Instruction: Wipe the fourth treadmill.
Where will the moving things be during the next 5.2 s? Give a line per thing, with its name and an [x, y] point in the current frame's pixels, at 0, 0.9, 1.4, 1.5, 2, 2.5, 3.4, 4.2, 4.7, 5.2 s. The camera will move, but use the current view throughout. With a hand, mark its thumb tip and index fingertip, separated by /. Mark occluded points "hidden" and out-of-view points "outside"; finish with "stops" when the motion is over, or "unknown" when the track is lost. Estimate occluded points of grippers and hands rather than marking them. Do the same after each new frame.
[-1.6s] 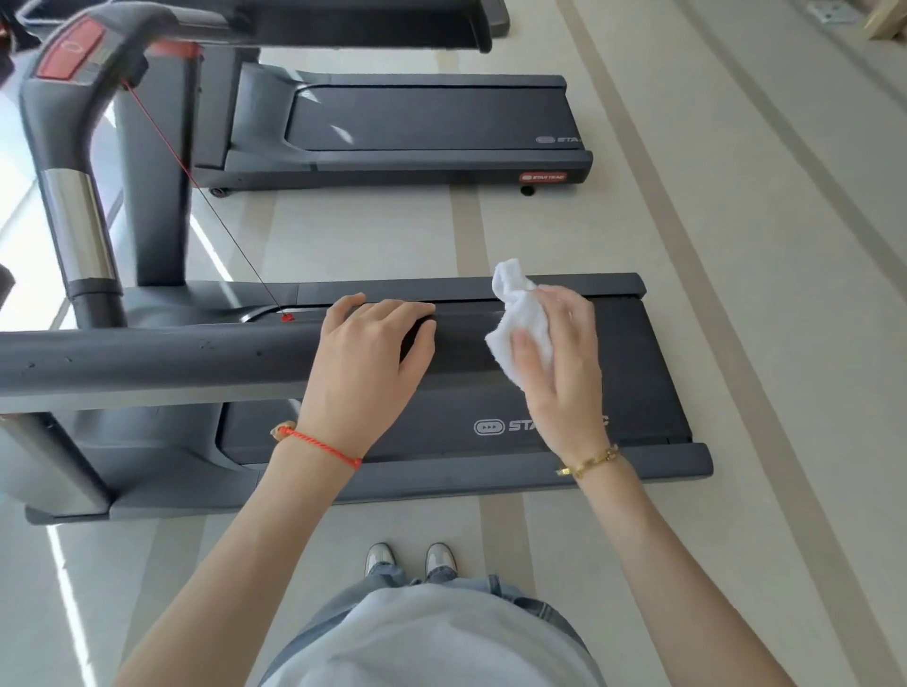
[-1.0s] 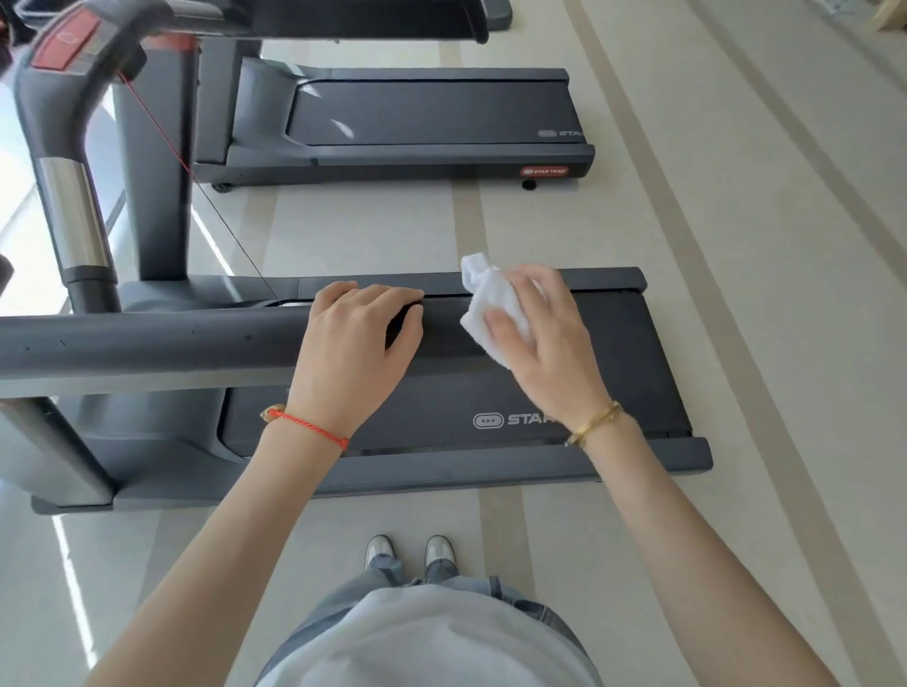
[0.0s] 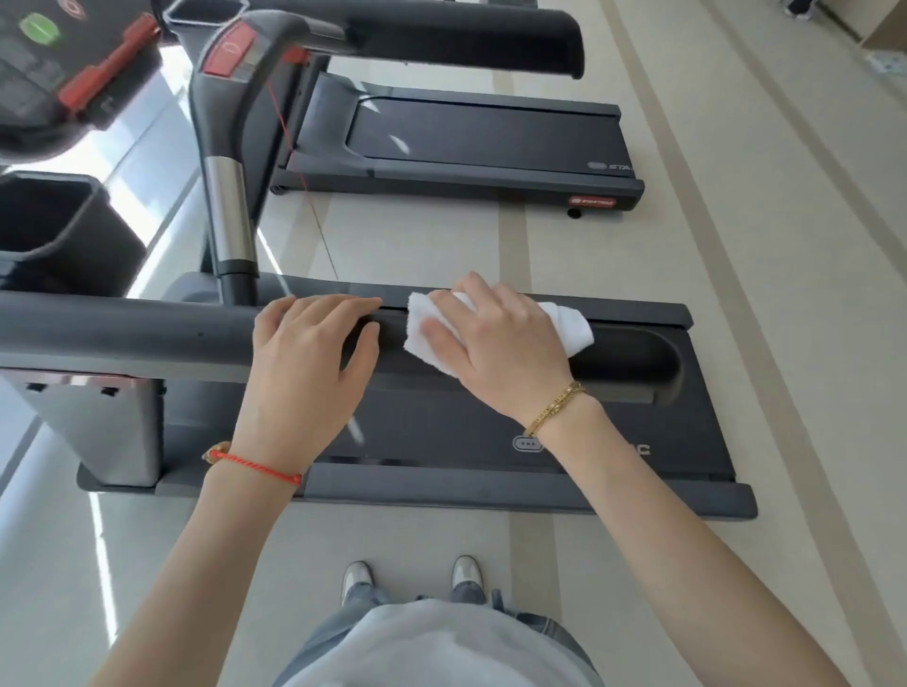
white cleaning cloth: [461, 326] [432, 315] [413, 318] [374, 325] [445, 327] [596, 328] [503, 326] [150, 306] [101, 303] [111, 310]
left hand: [366, 329]/[374, 309] [307, 332]/[323, 305] [305, 332]/[323, 307] [304, 333]/[324, 309] [373, 331]/[391, 321] [486, 337]/[493, 313] [443, 332]/[451, 321] [17, 300]/[44, 285] outside/[32, 279] outside/[36, 287]
right hand: [433, 315]/[442, 301] [412, 290]/[427, 298] [394, 295]/[412, 308] [352, 314]/[365, 301] [421, 332]/[427, 306] [584, 335]/[590, 316] [477, 313]/[484, 303] [118, 325]/[122, 285] [65, 316]/[92, 281] [86, 329]/[92, 287]

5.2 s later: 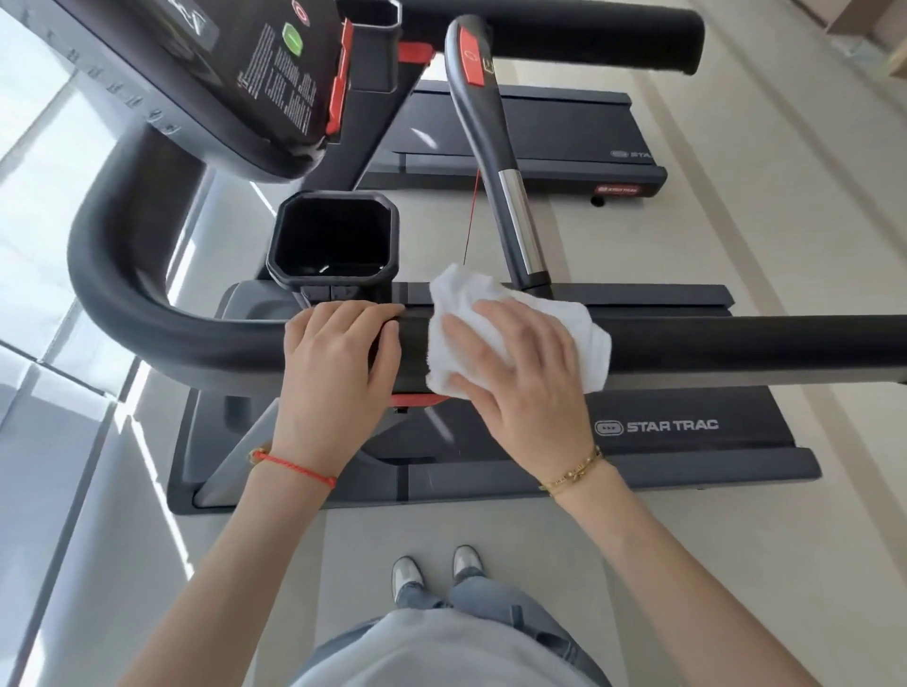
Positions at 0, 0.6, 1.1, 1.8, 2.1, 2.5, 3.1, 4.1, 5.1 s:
white cleaning cloth: [488, 334] [530, 327] [558, 325] [544, 325] [625, 328] [825, 329] outside [800, 327] [465, 331]
left hand: [381, 327]/[395, 316] [405, 317]/[416, 316] [404, 318]/[417, 317] [425, 320]/[429, 320] [538, 327]/[533, 319] [753, 325]/[735, 320] [873, 317]/[837, 320] [756, 323]/[747, 327] [397, 324]/[407, 320]
right hand: [465, 355]/[460, 313] [512, 347]/[500, 311] [542, 312]/[543, 297] [528, 317]/[530, 302] [616, 329]/[612, 305] [827, 324]/[808, 307] outside [805, 319]/[774, 307] [446, 338]/[443, 306]

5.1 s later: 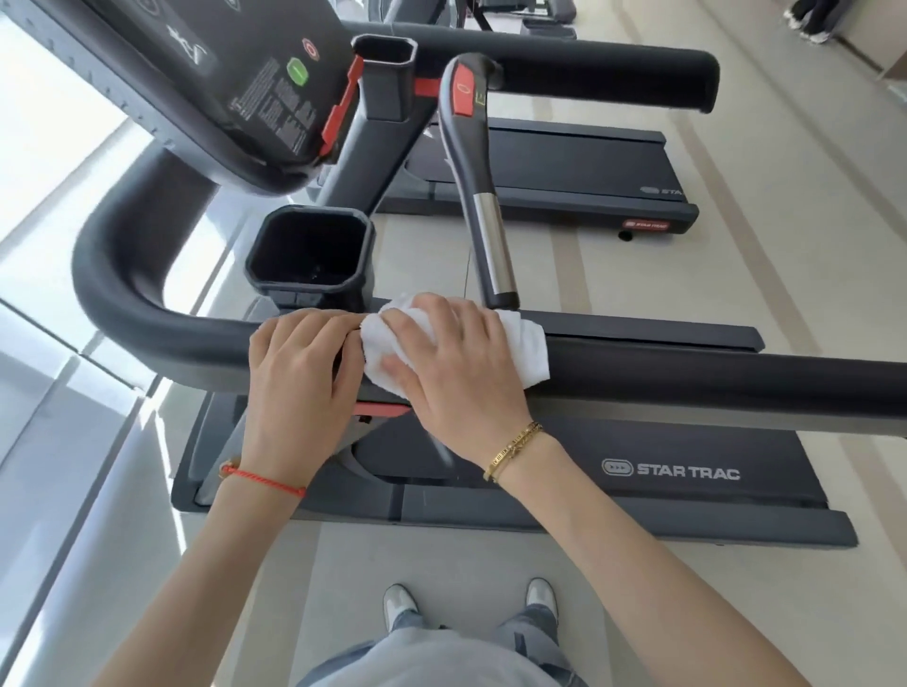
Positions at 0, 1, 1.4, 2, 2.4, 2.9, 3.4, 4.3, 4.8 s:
white cleaning cloth: [418, 343] [378, 325] [313, 201] [305, 213] [319, 215] [346, 215] [316, 214] [354, 220] [312, 262]
left hand: [346, 330]/[363, 328] [231, 290]/[247, 293] [266, 231]/[258, 212] [268, 234]/[266, 209] [267, 236]/[267, 209] [265, 233]/[263, 202] [267, 235]/[264, 204] [264, 236]/[265, 205] [252, 228]/[263, 206]
right hand: [395, 348]/[402, 317] [365, 321]/[356, 291] [304, 198]/[298, 172] [313, 219]/[292, 186] [317, 215]/[308, 187] [342, 220]/[353, 179] [317, 212]/[306, 180] [358, 214]/[353, 200] [248, 277]/[287, 280]

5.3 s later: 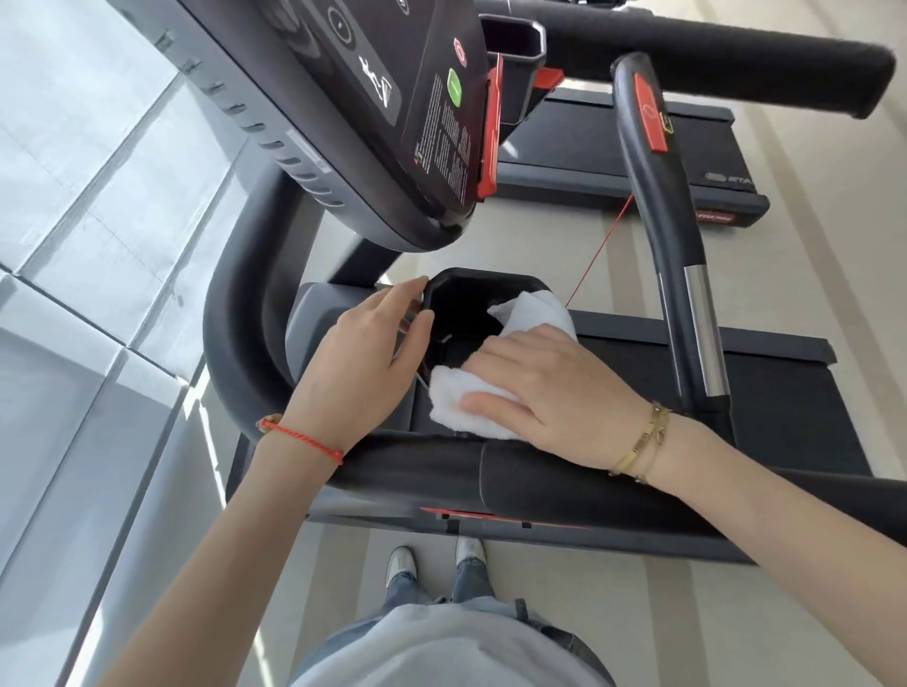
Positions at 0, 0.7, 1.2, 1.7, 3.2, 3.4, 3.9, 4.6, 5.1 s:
white cleaning cloth: [496, 357] [509, 285] [498, 290] [453, 287] [496, 286] [456, 294] [454, 294] [531, 340] [536, 340]
right hand: [465, 390]/[477, 384] [508, 301]/[500, 253] [494, 300]/[480, 259] [456, 294]/[440, 257] [491, 281]/[485, 244] [458, 296]/[432, 258] [453, 297]/[431, 261] [523, 343]/[550, 283] [524, 346]/[552, 286]

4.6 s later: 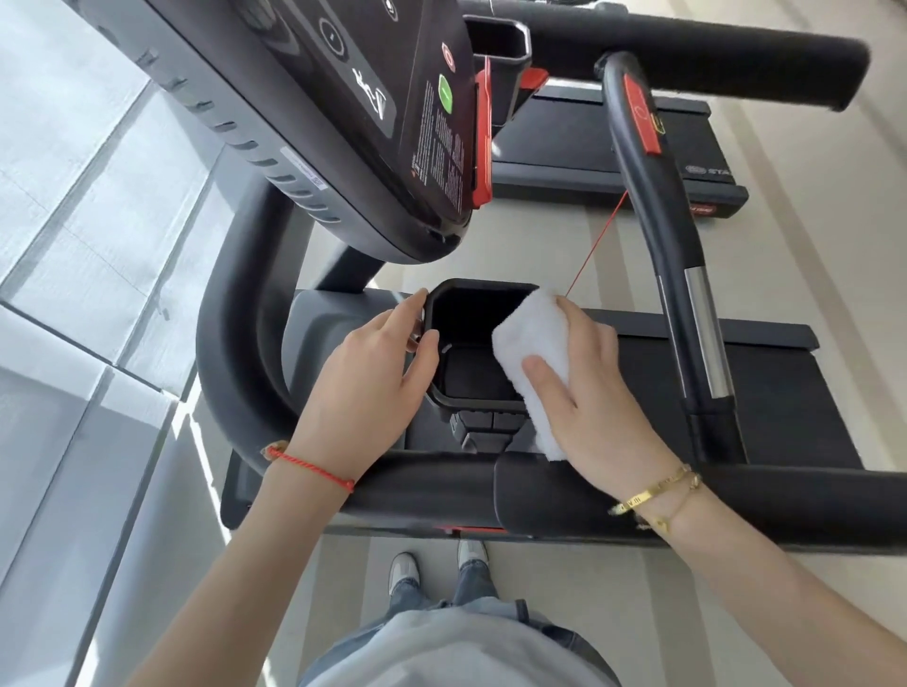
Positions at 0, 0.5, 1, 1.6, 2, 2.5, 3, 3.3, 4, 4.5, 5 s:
white cleaning cloth: [536, 348] [540, 349] [480, 304] [510, 321] [524, 306] [494, 359] [504, 362] [536, 339] [518, 309] [499, 301] [540, 327]
right hand: [528, 353]/[551, 290] [529, 355]/[553, 293] [481, 313]/[455, 267] [515, 336]/[497, 282] [526, 306]/[520, 262] [450, 395]/[457, 375] [478, 407]/[496, 390] [528, 404]/[528, 371] [511, 320]/[513, 258] [493, 313]/[482, 263] [528, 338]/[539, 277]

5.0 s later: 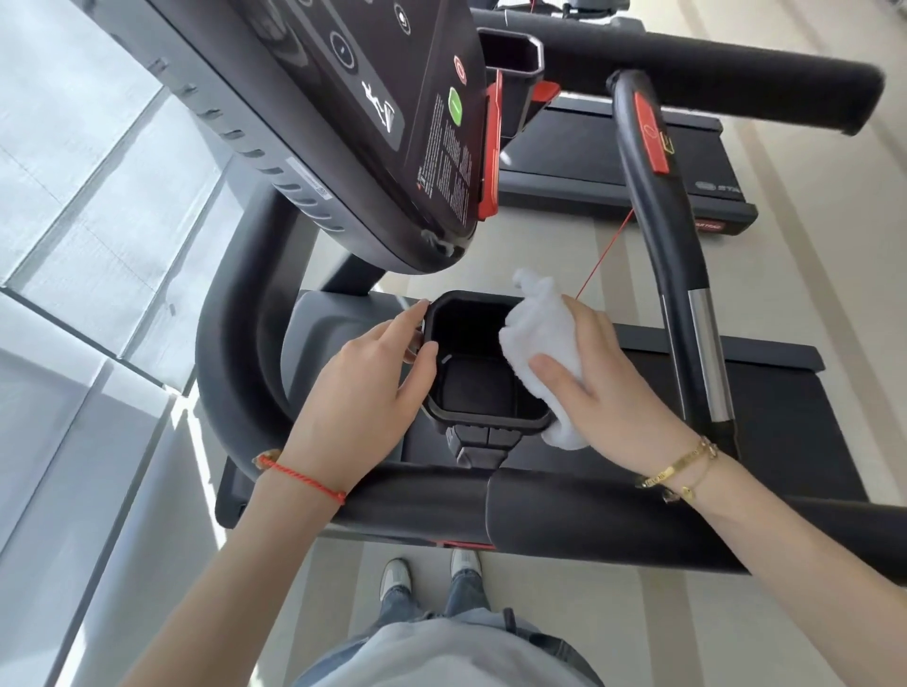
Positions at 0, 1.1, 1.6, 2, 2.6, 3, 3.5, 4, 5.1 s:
white cleaning cloth: [541, 343] [433, 326] [507, 402] [469, 313] [517, 324] [525, 355] [474, 422] [501, 500] outside
left hand: [434, 344]/[432, 294] [353, 386]/[378, 350] [398, 361]/[408, 319] [434, 344]/[423, 298] [433, 347]/[425, 300] [432, 344]/[424, 297] [402, 395]/[417, 354] [424, 466]/[444, 426] [804, 535]/[794, 505]
right hand: [529, 354]/[542, 292] [417, 313]/[444, 333] [508, 425]/[486, 366] [465, 325]/[452, 268] [512, 330]/[504, 285] [523, 354]/[523, 310] [467, 435]/[469, 395] [467, 519]/[495, 470] outside

